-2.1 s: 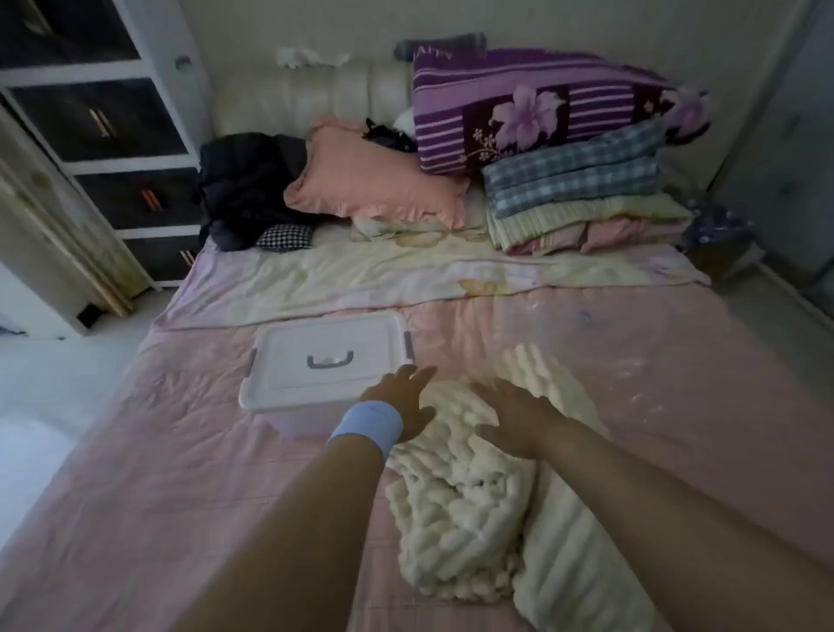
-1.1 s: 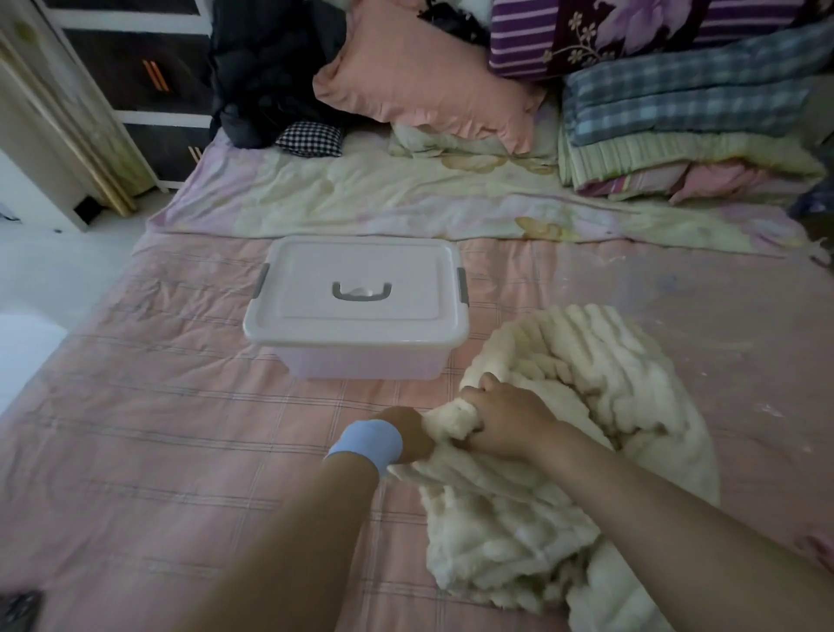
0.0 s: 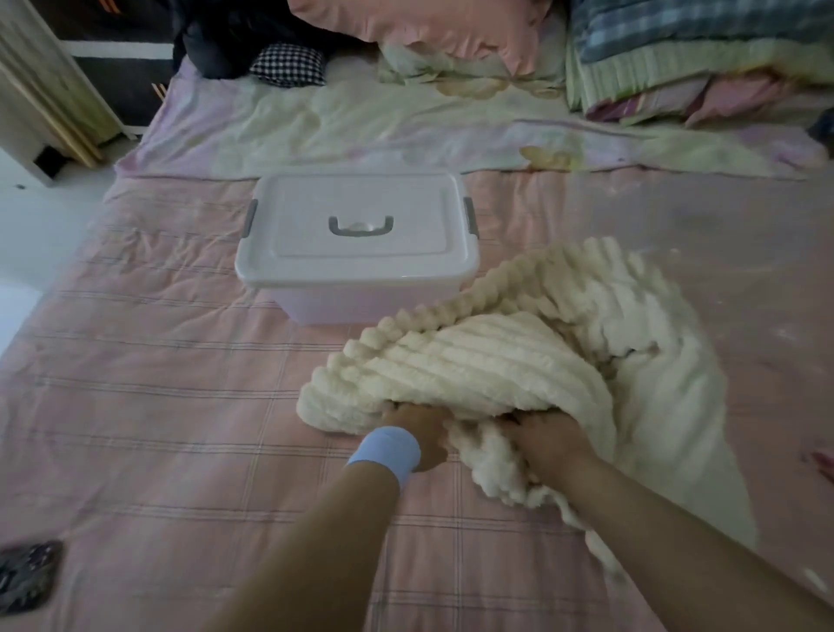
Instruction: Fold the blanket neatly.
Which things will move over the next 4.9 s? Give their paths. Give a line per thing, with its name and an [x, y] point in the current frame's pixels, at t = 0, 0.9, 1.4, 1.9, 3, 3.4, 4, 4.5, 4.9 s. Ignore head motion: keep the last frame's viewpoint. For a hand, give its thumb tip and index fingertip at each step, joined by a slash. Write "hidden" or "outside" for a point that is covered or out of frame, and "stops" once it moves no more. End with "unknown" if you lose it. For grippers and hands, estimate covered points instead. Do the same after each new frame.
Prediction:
cream ribbed plush blanket: [554, 384] [545, 377] [514, 418] [514, 418] [485, 397] [476, 403] [496, 407] [524, 378] [541, 385]
plastic storage box with white lid: [360, 242] [360, 242] [360, 242] [365, 237] [396, 211] stops
left hand: [444, 448]/[445, 410] [460, 474]/[453, 449] [369, 436]/[374, 417] [355, 311]/[347, 251] [276, 297]/[269, 282] [282, 395]/[249, 378] [310, 461]/[303, 457] [301, 460]/[308, 436] [344, 498]/[329, 456]
right hand: [507, 432]/[500, 422] [493, 476]/[490, 448] [467, 428]/[439, 405] [462, 280]/[415, 237] [402, 288]/[395, 278] [325, 385]/[321, 389] [309, 498]/[313, 440] [467, 367]/[493, 351] [383, 548]/[378, 509]

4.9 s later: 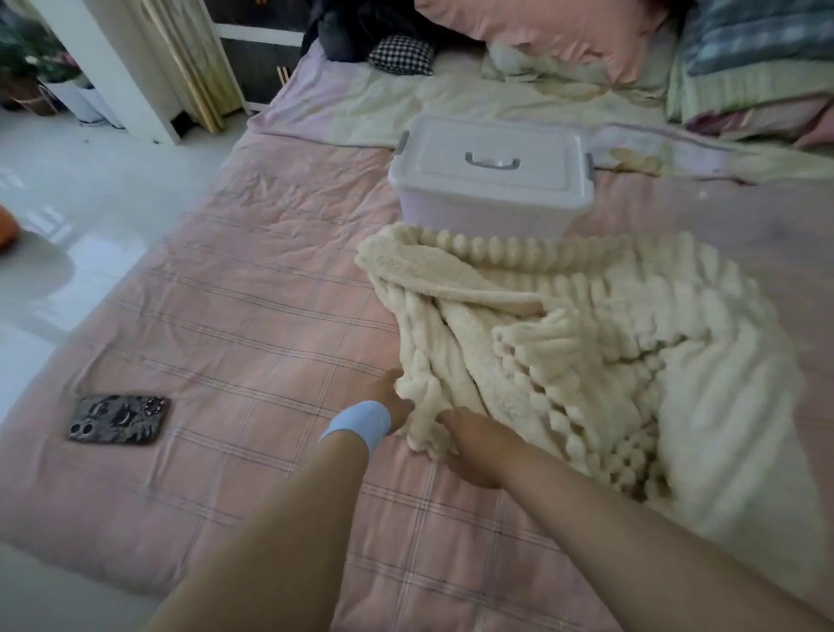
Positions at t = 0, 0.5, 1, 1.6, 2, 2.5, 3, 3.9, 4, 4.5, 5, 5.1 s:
cream ribbed plush blanket: [599, 365] [601, 359] [588, 360] [562, 376] [568, 375] [549, 367] [549, 367] [540, 357] [529, 355] [566, 339] [764, 341] [807, 328]
left hand: [410, 404]/[400, 371] [457, 409]/[423, 360] [323, 365]/[343, 355] [496, 370]/[502, 322] [379, 359]/[391, 319] [479, 339]/[472, 316] [762, 300]/[777, 284] [654, 323]/[640, 302] [622, 345]/[606, 320] [699, 276]/[732, 222] outside outside
right hand: [440, 450]/[438, 422] [443, 390]/[449, 390] [433, 408]/[418, 388] [530, 417]/[556, 369] [430, 398]/[418, 383] [547, 351]/[525, 339] [767, 359]/[757, 339] [705, 317]/[706, 336] [705, 309]/[714, 330] [732, 307]/[732, 293] outside outside

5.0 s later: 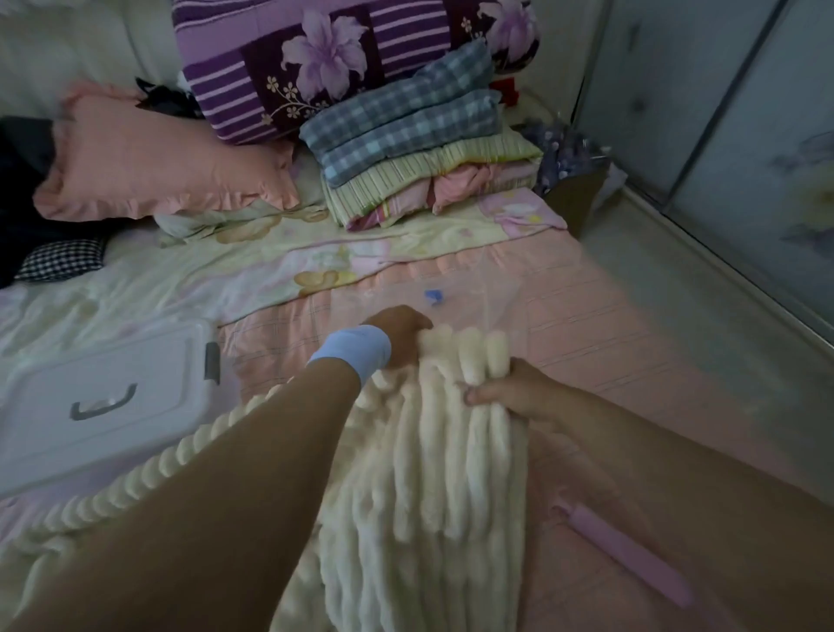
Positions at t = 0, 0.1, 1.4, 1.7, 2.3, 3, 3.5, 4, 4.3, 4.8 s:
cream ribbed plush blanket: [345, 515] [364, 490] [333, 550] [333, 552] [312, 543] [368, 543] [313, 556] [309, 548] [305, 549] [302, 560]
left hand: [416, 350]/[430, 332] [427, 320]/[437, 291] [503, 529]/[494, 479] [483, 494]/[471, 449] [433, 446]/[418, 411] [399, 373]/[393, 352] [473, 576]/[468, 521] [444, 513]/[449, 499] [514, 603]/[489, 549] [515, 600]/[483, 534]
right hand: [465, 405]/[464, 382] [482, 347]/[496, 323] [521, 566]/[522, 564] [525, 485]/[502, 472] [528, 534]/[510, 510] [554, 515]/[536, 506] [530, 529]/[521, 523] [526, 580]/[517, 541] [512, 524]/[514, 533] [522, 506]/[514, 509]

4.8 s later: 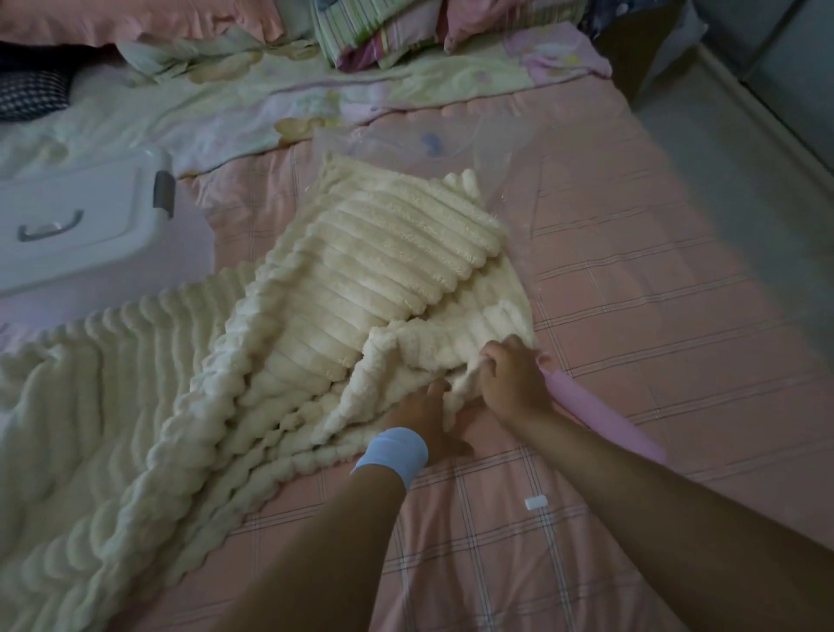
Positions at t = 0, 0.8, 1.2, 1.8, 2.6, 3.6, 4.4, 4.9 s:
cream ribbed plush blanket: [254, 391] [277, 392] [277, 398] [257, 384] [219, 366] [197, 388] [288, 401] [286, 420]
left hand: [469, 445]/[447, 387] [411, 365]/[409, 326] [455, 486]/[457, 459] [274, 342]/[224, 296] [260, 356]/[272, 319] [305, 402]/[323, 365] [449, 493]/[462, 447] [445, 477]/[440, 442]
right hand: [490, 360]/[483, 364] [512, 344]/[478, 317] [561, 429]/[562, 407] [350, 306]/[334, 303] [342, 266]/[346, 271] [433, 420]/[419, 374] [526, 479]/[535, 470] [458, 486]/[452, 438]

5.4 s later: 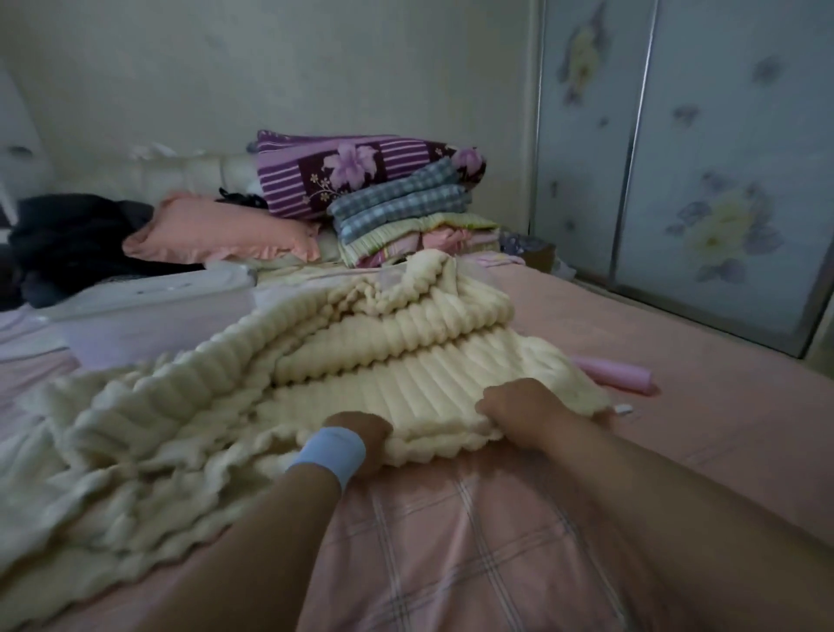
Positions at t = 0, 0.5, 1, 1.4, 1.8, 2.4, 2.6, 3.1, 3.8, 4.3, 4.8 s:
cream ribbed plush blanket: [300, 391] [323, 473] [305, 455] [254, 460] [223, 527] [216, 569] [193, 619] [258, 530] [245, 470] [227, 454] [189, 433]
left hand: [376, 456]/[384, 430] [373, 516]/[384, 495] outside/[30, 582] outside outside outside outside [154, 623]/[140, 514] [10, 433]/outside outside outside
right hand: [493, 414]/[487, 412] [455, 483]/[451, 455] [194, 588]/[157, 513] [127, 564]/[116, 512] outside outside outside [225, 485]/[204, 450] [203, 408]/[207, 392] [207, 416]/[222, 417] [134, 335]/[149, 333]

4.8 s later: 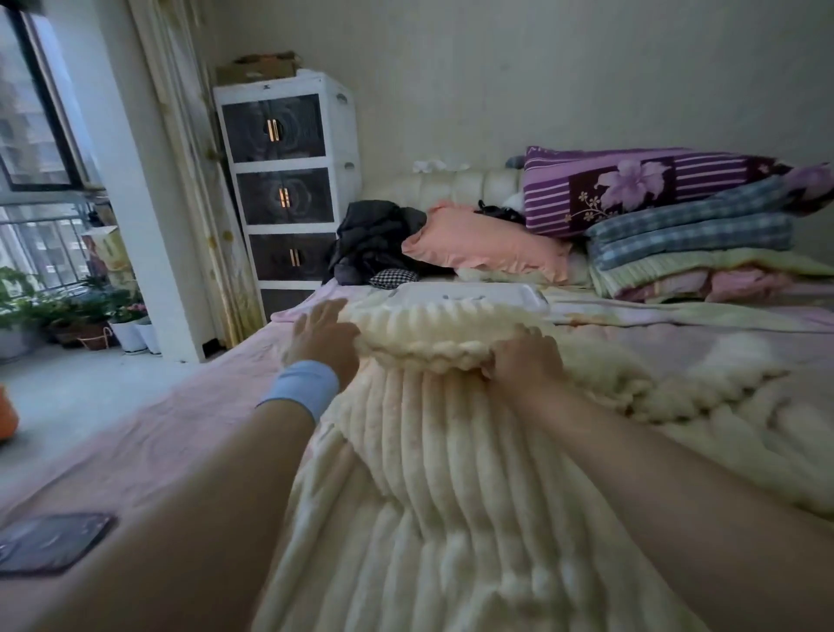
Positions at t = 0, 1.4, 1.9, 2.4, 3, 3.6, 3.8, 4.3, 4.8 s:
cream ribbed plush blanket: [528, 469] [466, 522] [538, 528] [655, 523] [700, 509] [661, 530] [668, 555] [659, 571] [661, 577]
left hand: [347, 342]/[357, 330] [206, 512]/[194, 510] [485, 513]/[468, 466] [697, 420]/[694, 396] [758, 418]/[753, 376] [680, 411]/[705, 411] [696, 526]/[748, 488] [666, 464]/[674, 454] [720, 553]/[699, 514]
right hand: [494, 355]/[496, 353] [302, 508]/[311, 479] [577, 482]/[576, 459] [797, 441]/[812, 417] outside/[829, 503] [815, 550]/[763, 544] outside/[778, 560] [772, 537]/[781, 509] [806, 529]/[827, 517]

